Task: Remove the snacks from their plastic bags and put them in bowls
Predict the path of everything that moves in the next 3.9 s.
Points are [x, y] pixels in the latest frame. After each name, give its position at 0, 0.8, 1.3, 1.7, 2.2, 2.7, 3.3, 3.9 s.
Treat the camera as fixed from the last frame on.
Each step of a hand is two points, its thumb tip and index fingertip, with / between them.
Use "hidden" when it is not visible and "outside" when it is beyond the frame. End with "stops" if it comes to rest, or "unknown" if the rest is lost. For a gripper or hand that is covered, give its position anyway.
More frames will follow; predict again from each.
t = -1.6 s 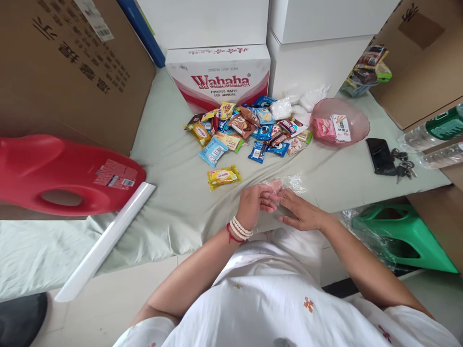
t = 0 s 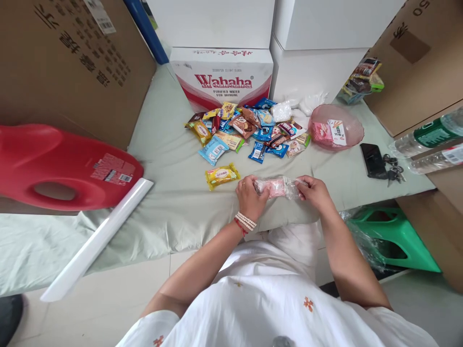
pink snack in clear plastic bag: [273, 187] [257, 180] [266, 185] [336, 143] [326, 117] [324, 116] [318, 115] [318, 115]
white snack in clear plastic bag: [284, 111] [284, 111] [284, 111] [284, 111] [284, 111] [281, 111] [285, 121] [263, 185]
left hand: [265, 189]/[259, 180] [263, 181]/[253, 182] [269, 181]/[263, 180] [261, 187]/[260, 184] [234, 210]/[234, 206] [231, 213]/[233, 217] [229, 207]/[230, 210] [246, 191]/[245, 200]
right hand: [294, 180]/[293, 183] [262, 205]/[258, 181] [274, 190]/[271, 179] [340, 142]/[346, 140] [332, 114]/[333, 115] [299, 105]/[297, 103] [282, 124]/[289, 129] [279, 180]/[284, 187]

